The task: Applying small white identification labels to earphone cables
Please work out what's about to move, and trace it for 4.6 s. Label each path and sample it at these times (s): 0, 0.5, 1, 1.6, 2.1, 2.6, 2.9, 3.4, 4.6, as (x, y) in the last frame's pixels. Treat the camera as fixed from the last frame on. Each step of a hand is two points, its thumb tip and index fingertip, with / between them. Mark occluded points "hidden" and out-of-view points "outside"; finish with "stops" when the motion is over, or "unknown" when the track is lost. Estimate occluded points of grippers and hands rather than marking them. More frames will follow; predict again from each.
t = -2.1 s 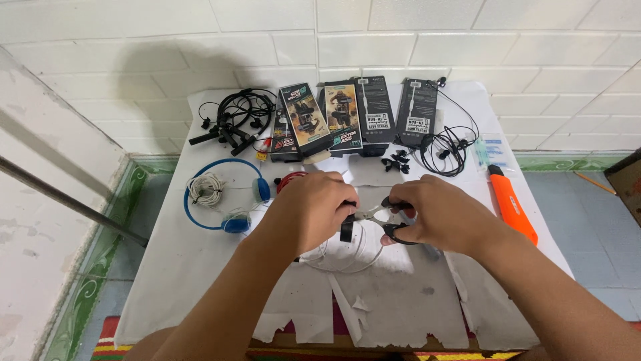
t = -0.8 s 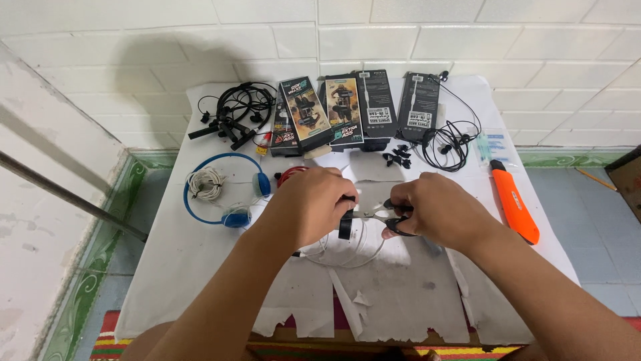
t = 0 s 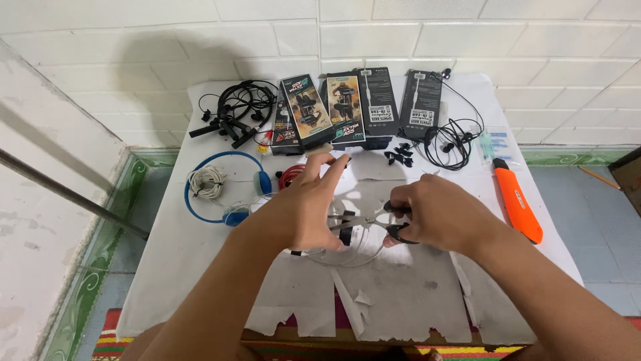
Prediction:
black-handled scissors: (377, 221) (393, 209) (507, 203) (493, 244) (489, 245) (507, 253) stops
roll of black tape: (345, 225) (352, 209) (326, 217) (262, 250) (217, 268) (228, 264) stops
strip of black tape: hidden hidden hidden hidden hidden hidden (351, 180) (414, 170) (406, 171)
loose white earphone cable: (346, 251) (346, 251) (346, 251) (346, 251) (346, 251) (346, 251) (346, 251) (346, 251) (406, 177)
left hand: (336, 256)/(348, 162) (364, 241)/(363, 125) (334, 251)/(350, 133) (269, 277)/(284, 176) (233, 288)/(217, 169) (259, 255)/(241, 170) (347, 204)/(360, 179) (387, 205)/(362, 123) (401, 184)/(405, 175)
right hand: (395, 238)/(398, 221) (403, 234)/(413, 208) (497, 236)/(514, 230) (501, 251)/(521, 275) (496, 259)/(529, 272) (439, 205)/(453, 197) (365, 211)/(360, 168) (425, 175)/(424, 168) (416, 173)/(412, 176)

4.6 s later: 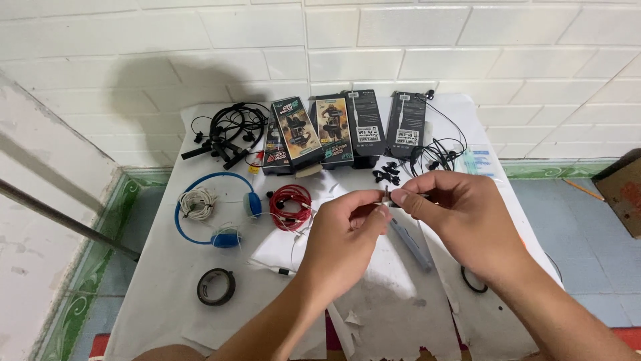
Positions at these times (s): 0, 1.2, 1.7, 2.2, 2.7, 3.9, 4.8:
strip of black tape: (388, 194) (394, 198) (394, 198) (395, 194) (399, 192) (400, 185) (396, 196)
loose white earphone cable: (383, 204) (385, 209) (386, 208) (389, 206) (297, 254) (275, 265) (281, 266)
left hand: (383, 207)/(388, 196) (391, 213)/(394, 200) (389, 212)/(394, 199) (400, 212)/(383, 188) (394, 198)/(394, 185) (380, 193)/(392, 178) (382, 204)/(387, 189)
right hand: (398, 195)/(394, 198) (402, 196)/(398, 198) (404, 196)/(397, 199) (402, 193)/(396, 194) (407, 186)/(410, 204) (406, 193)/(406, 189) (405, 204)/(398, 202)

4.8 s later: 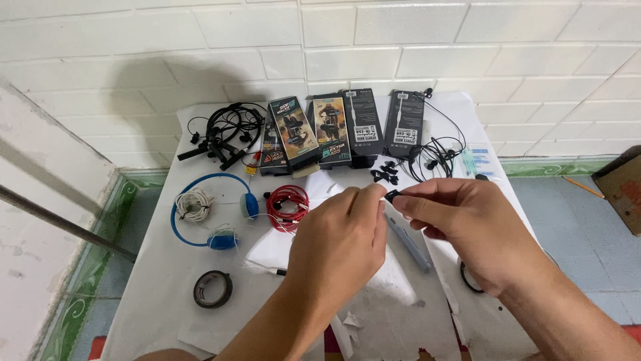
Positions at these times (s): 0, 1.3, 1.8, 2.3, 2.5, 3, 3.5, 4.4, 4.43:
loose white earphone cable: (274, 269) (367, 198) (370, 205) (367, 205) (373, 208) (286, 257) (370, 208) stops
left hand: (378, 205)/(383, 190) (368, 202)/(373, 189) (381, 211)/(385, 199) (377, 212)/(379, 198) (374, 216)/(383, 202) (380, 204)/(382, 199) (376, 214)/(380, 203) stops
right hand: (401, 205)/(394, 202) (391, 197)/(384, 202) stops

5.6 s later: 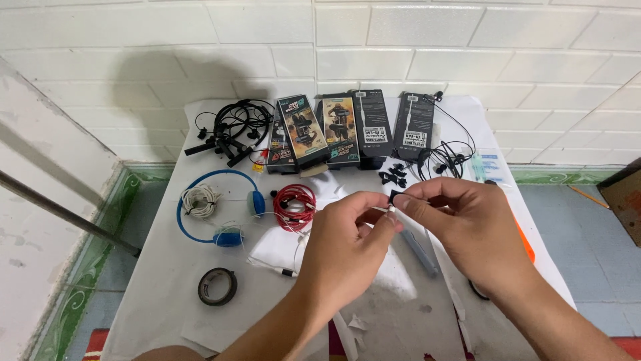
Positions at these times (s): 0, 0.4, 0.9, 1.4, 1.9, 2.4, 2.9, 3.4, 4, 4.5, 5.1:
strip of black tape: (395, 198) (397, 199) (404, 188) (404, 197) (406, 199) (407, 199) (409, 196) (408, 194) (405, 196) (409, 197) (410, 204)
loose white earphone cable: (387, 210) (389, 212) (393, 203) (391, 204) (393, 203) (398, 202) (398, 200) (397, 198) (395, 200) (398, 202) (302, 244)
left hand: (390, 220)/(396, 210) (392, 220)/(395, 208) (391, 211)/(398, 191) (387, 210)/(398, 195) (391, 210)/(392, 194) (395, 210)/(393, 200) (382, 208)/(386, 208) (374, 219)/(385, 208) (390, 209)/(391, 212) (396, 212)/(386, 210) (392, 206)/(397, 234)
right hand: (401, 202)/(398, 202) (399, 203)/(397, 203) (407, 198)/(399, 185) (405, 202)/(396, 192) (405, 205)/(400, 205) (409, 202)/(404, 206) (409, 205)/(400, 202) (406, 204)/(401, 198) (407, 206)/(401, 187) (411, 203)/(400, 200) (413, 208)/(407, 203)

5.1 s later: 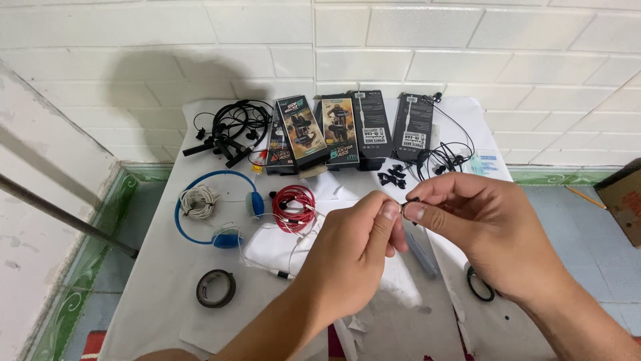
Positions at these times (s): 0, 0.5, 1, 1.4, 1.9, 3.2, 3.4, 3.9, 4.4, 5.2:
loose white earphone cable: (299, 246) (299, 244) (299, 244) (393, 200) (394, 202) (392, 217) (393, 209) (404, 219) (398, 217) (396, 212)
left hand: (391, 207)/(395, 235) (401, 213)/(385, 236) (388, 206)/(381, 218) (386, 196)/(392, 233) (389, 209)/(386, 219) (390, 197)/(368, 244) (402, 223)/(384, 230) (400, 217)/(373, 253) (395, 214)/(371, 248) (396, 215)/(412, 216)
right hand: (411, 209)/(406, 204) (413, 215)/(404, 199) (410, 206)/(423, 186) (415, 200)/(406, 169) (413, 202)/(403, 186) (409, 216)/(405, 212) (417, 206)/(411, 210) (426, 220)/(407, 220) (410, 224)/(411, 205) (419, 232)/(419, 215)

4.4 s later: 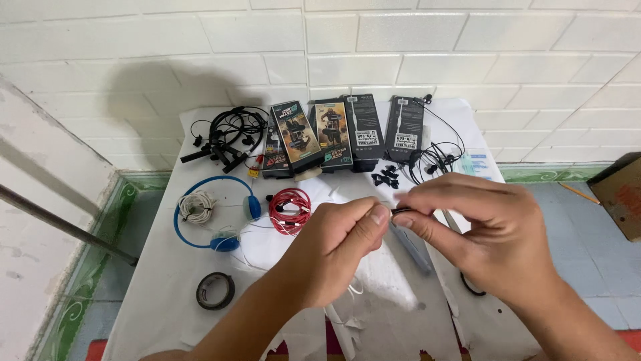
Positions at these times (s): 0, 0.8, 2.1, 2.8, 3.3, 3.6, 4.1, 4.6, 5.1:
strip of black tape: (400, 212) (398, 212) (401, 200) (407, 207) (401, 207) (401, 203) (389, 197) (389, 199) (397, 198)
loose white earphone cable: (388, 214) (385, 209) (387, 202) (394, 209) (388, 208) (387, 204) (377, 198) (376, 199) (383, 201)
left hand: (384, 211)/(363, 245) (385, 212)/(402, 213) (377, 212)/(388, 196) (383, 214)/(388, 209) (377, 216)/(384, 206) (382, 212)/(384, 204) (374, 204)/(378, 194) (382, 206)/(384, 194) (380, 209)/(383, 197)
right hand: (399, 220)/(399, 202) (408, 227)/(407, 211) (407, 206)/(401, 188) (409, 218)/(401, 212) (401, 214)/(394, 211) (401, 213)/(395, 206) (389, 206)/(387, 201) (398, 205)/(392, 207) (408, 203)/(398, 202)

